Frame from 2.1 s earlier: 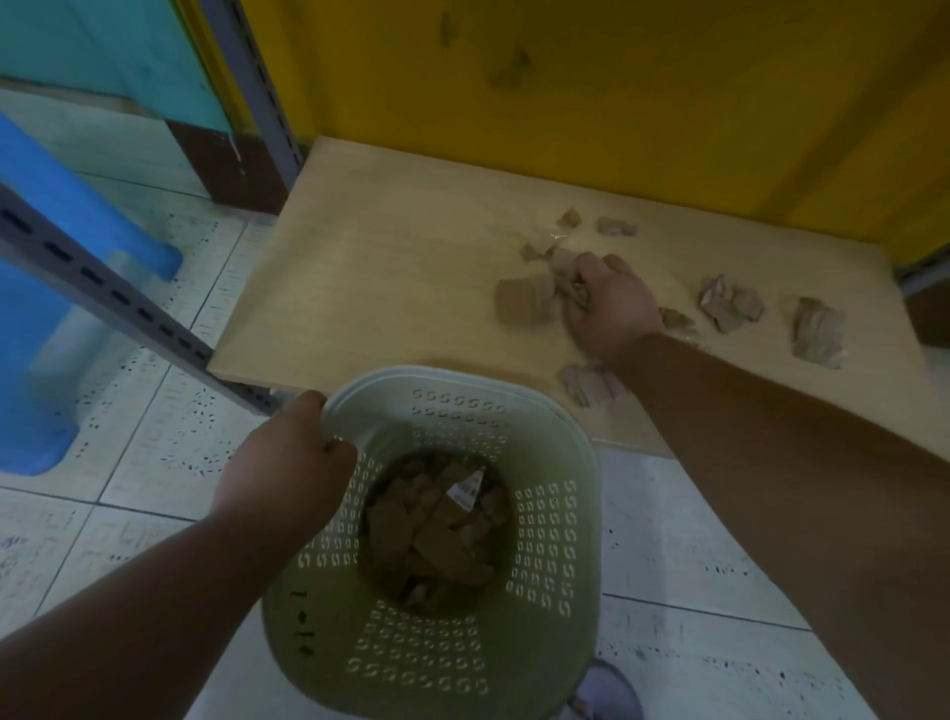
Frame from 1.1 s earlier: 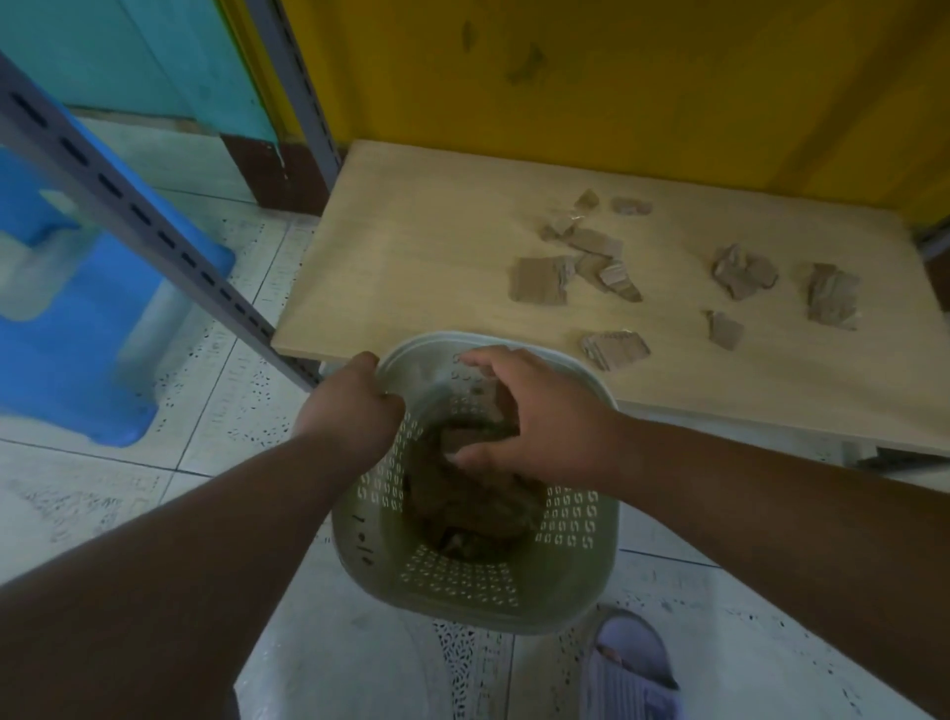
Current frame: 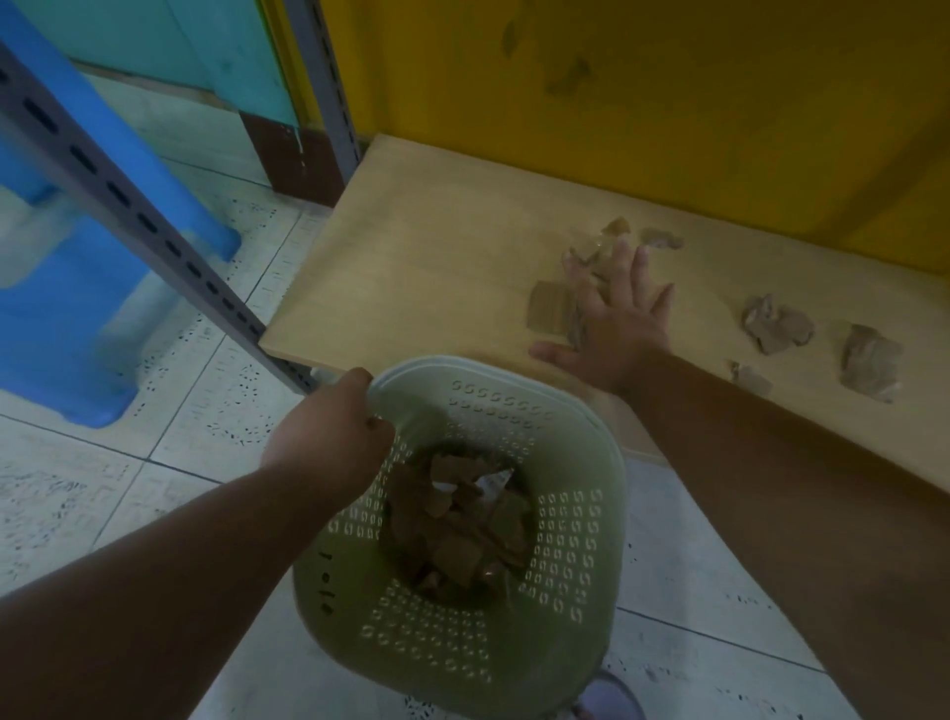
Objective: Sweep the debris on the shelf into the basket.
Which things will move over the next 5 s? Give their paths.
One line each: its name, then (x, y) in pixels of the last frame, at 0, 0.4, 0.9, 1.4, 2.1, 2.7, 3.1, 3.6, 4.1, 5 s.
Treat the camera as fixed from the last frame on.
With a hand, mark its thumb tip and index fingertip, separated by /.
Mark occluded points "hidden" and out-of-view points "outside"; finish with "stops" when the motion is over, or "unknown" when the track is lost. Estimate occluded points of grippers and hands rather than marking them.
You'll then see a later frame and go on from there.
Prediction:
pale green plastic basket: (460, 534) (463, 524) (461, 533) (459, 530) (461, 531) (486, 537) (485, 538) (485, 541) (484, 541) (537, 550)
bunch of cardboard scraps: (564, 306) (558, 288) (612, 258) (487, 543) hidden hidden hidden hidden hidden hidden
bunch of small cardboard scraps: (623, 236) (623, 236) (623, 236) (623, 236) (623, 236) (630, 327) (619, 333) (622, 331) (628, 349) (651, 385)
left hand: (377, 414)/(376, 400) (378, 414)/(378, 401) (379, 414)/(381, 398) (382, 418)/(379, 403) (379, 413)/(379, 399) (413, 418)/(412, 401) (412, 416)/(410, 402) (412, 417)/(413, 402) (413, 415)/(411, 402) (436, 447)/(432, 423)
right hand: (533, 346)/(573, 256) (537, 307)/(579, 268) (595, 267)/(610, 251) (451, 480)/(455, 386) (562, 281)/(591, 226) (599, 307)/(616, 280) (571, 346)/(585, 307) (606, 327)/(613, 313) (608, 344)/(619, 346) (599, 389)/(625, 380)

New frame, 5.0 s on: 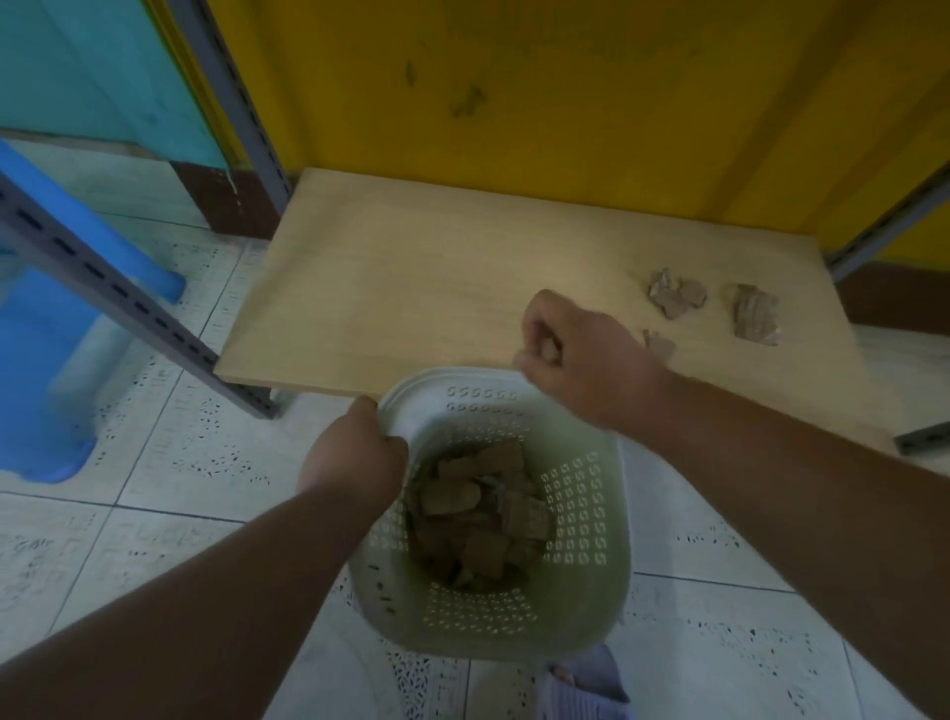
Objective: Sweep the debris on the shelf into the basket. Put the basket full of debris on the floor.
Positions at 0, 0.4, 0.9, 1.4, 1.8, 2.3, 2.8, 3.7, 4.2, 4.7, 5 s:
pale green plastic basket: (490, 514) (567, 524) (619, 539) (617, 532) (620, 530) (618, 534) (616, 538) (616, 550) (585, 682) hidden hidden
bunch of small cardboard scraps: (549, 349) (586, 479) hidden hidden hidden hidden hidden hidden hidden hidden hidden
bunch of crumpled cardboard scraps: (696, 304) (696, 304) (696, 304) (672, 314) (656, 321) (724, 324) (662, 545) hidden hidden hidden hidden
left hand: (389, 437)/(383, 417) (472, 429)/(467, 426) (534, 424)/(528, 411) (536, 422)/(531, 409) (539, 423)/(534, 412) (541, 423)/(537, 413) (542, 429)/(531, 421) (525, 512)/(495, 501) outside unknown
right hand: (515, 361)/(533, 350) (580, 424)/(581, 387) (640, 348)/(664, 289) (662, 330)/(683, 295) (667, 335)/(675, 329) (725, 314)/(748, 315) (648, 465)/(650, 438) (705, 525)/(703, 470) (707, 574)/(717, 463) unknown

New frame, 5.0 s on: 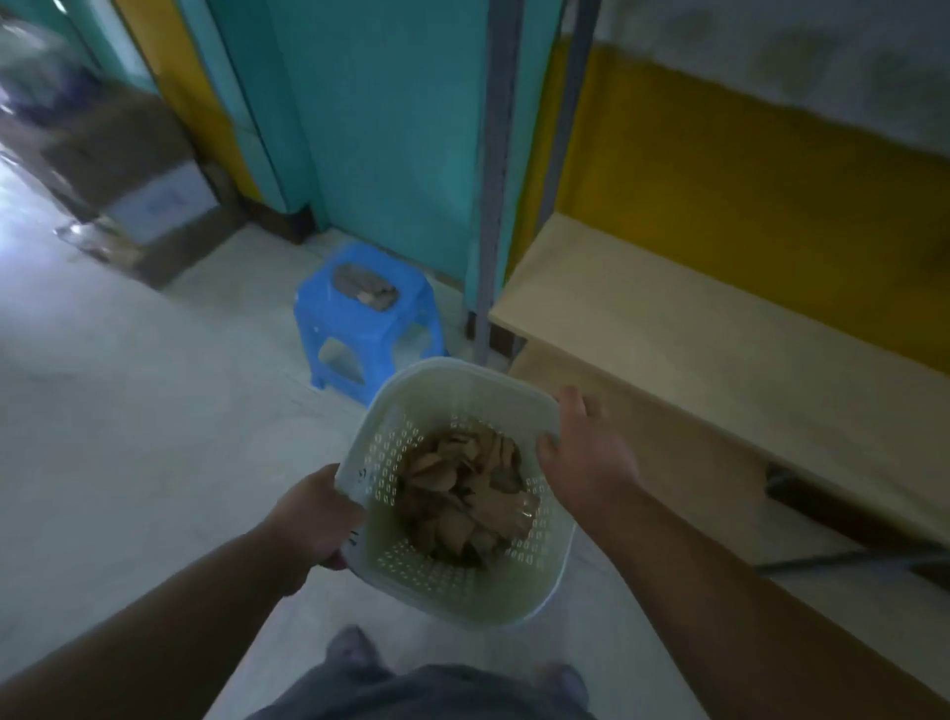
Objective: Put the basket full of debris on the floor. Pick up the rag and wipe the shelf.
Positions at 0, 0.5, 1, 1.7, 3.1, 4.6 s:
pale green plastic basket: (457, 491) (204, 286) outside (63, 72) (206, 255) (174, 112)
left hand: (353, 518)/(371, 504) (81, 315)/(106, 299) outside outside/(3, 58) (169, 256)/(176, 249) (250, 153)/(266, 160)
right hand: (544, 429)/(557, 394) (286, 213)/(304, 187) (27, 137)/(38, 111) (120, 47)/(139, 29) (224, 251)/(245, 237) (307, 219)/(332, 214)

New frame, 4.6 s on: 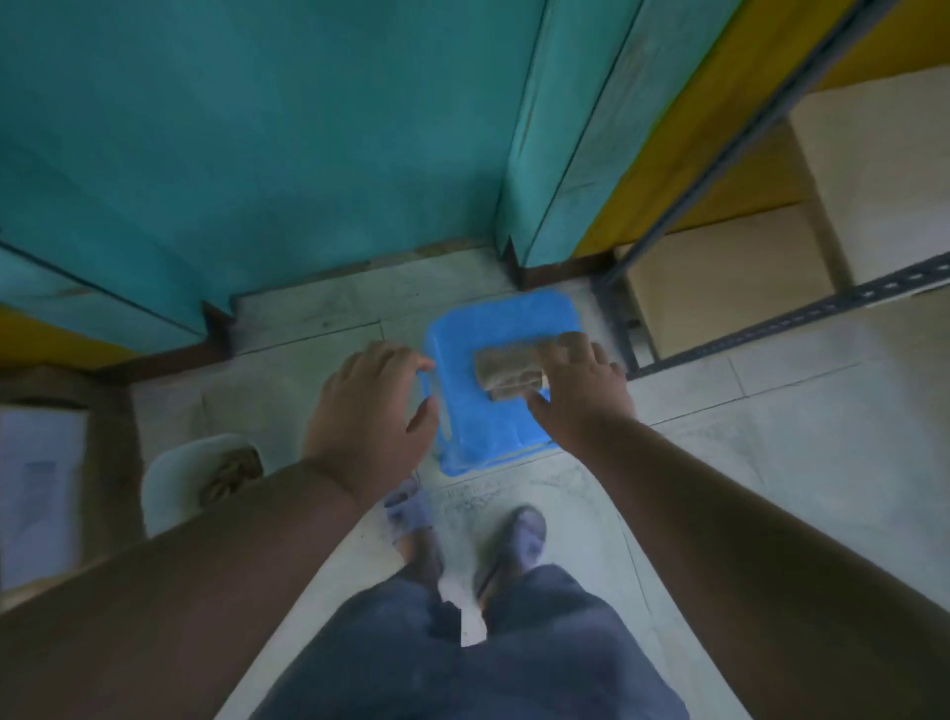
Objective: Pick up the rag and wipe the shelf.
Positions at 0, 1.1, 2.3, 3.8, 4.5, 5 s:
grey-brown rag: (512, 371) (674, 278) hidden hidden hidden hidden
left hand: (428, 403)/(421, 377) (593, 306)/(584, 248) unknown
right hand: (531, 391)/(540, 347) (705, 286)/(701, 264) unknown

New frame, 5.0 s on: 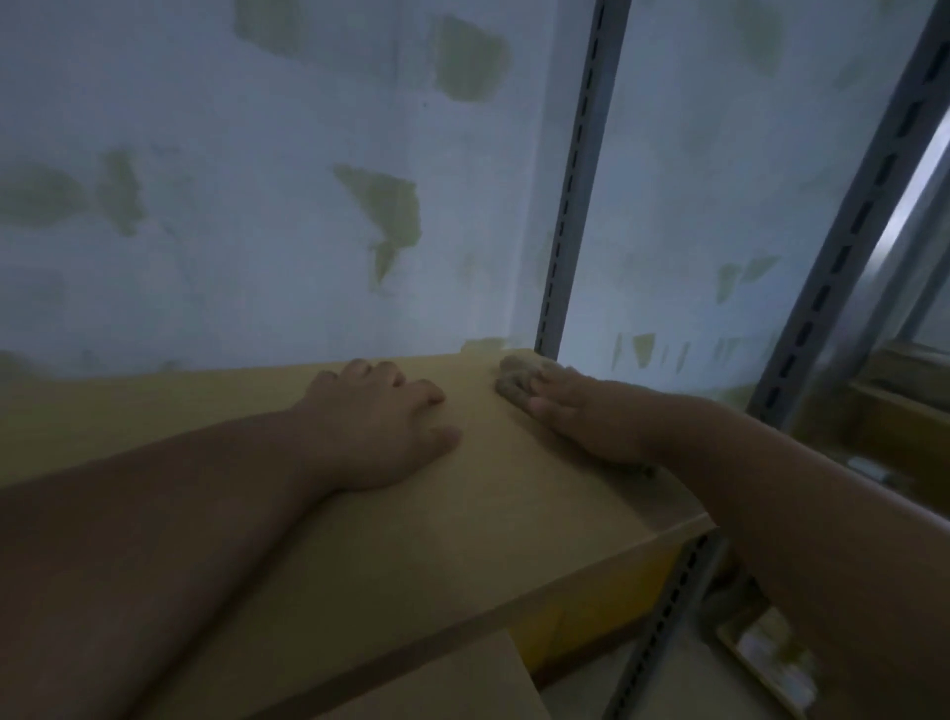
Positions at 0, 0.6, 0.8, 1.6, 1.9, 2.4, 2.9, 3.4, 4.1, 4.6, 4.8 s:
grey-brown rag: (527, 383) (505, 357) (508, 349) (404, 380) (462, 371) (410, 392) (113, 413) outside outside outside outside
left hand: (465, 426)/(450, 390) (463, 424)/(449, 389) (468, 424)/(452, 387) (344, 466)/(328, 403) (359, 461)/(323, 408) (281, 476)/(234, 416) (66, 532)/(49, 445) outside outside unknown
right hand: (527, 401)/(522, 376) (498, 346)/(487, 333) (491, 339)/(488, 336) (419, 387)/(403, 358) (463, 371)/(457, 343) (420, 397)/(410, 364) (137, 438)/(138, 394) outside outside outside outside

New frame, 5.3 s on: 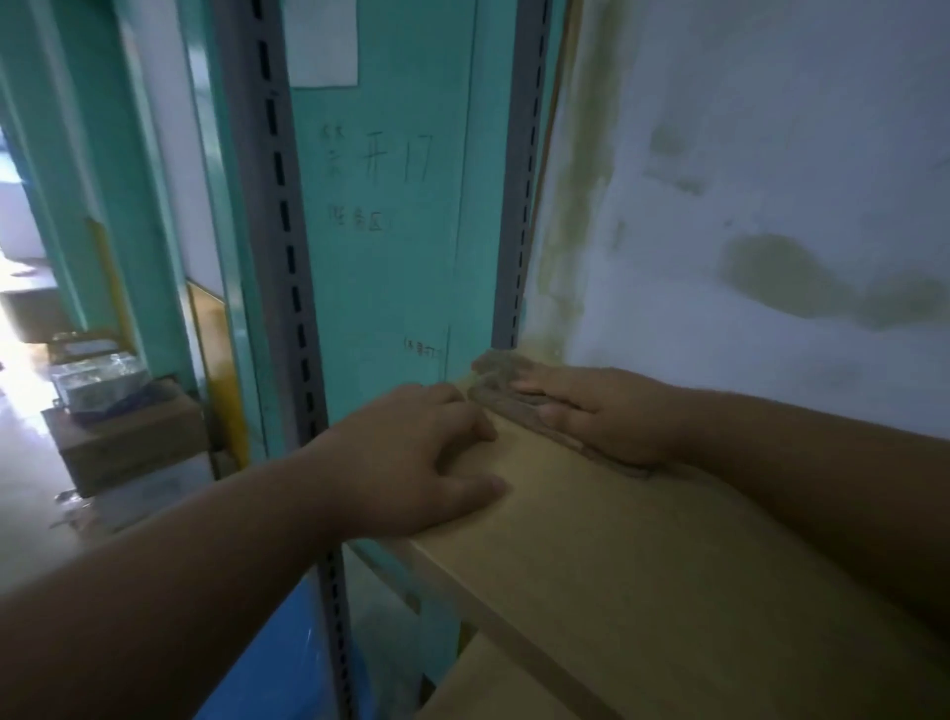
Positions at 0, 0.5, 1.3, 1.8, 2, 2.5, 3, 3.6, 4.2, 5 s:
grey-brown rag: (514, 395) (471, 429) (480, 458) (540, 513) (477, 439) (649, 570) (623, 591) (661, 595) (738, 620) outside
left hand: (514, 481)/(506, 428) (457, 440)/(463, 381) (495, 425)/(455, 409) (539, 524)/(570, 448) (503, 428)/(505, 378) (709, 584)/(707, 476) (667, 485)/(656, 407) (566, 498)/(582, 445) (563, 511)/(585, 463) (828, 658)/(834, 590)
right hand: (535, 409)/(510, 380) (451, 426)/(423, 399) (731, 582)/(715, 504) (685, 582)/(705, 504) (682, 582)/(707, 503) (766, 653)/(782, 506) (731, 533)/(757, 491) (559, 485)/(633, 480) (644, 547)/(729, 515) (949, 676)/outside

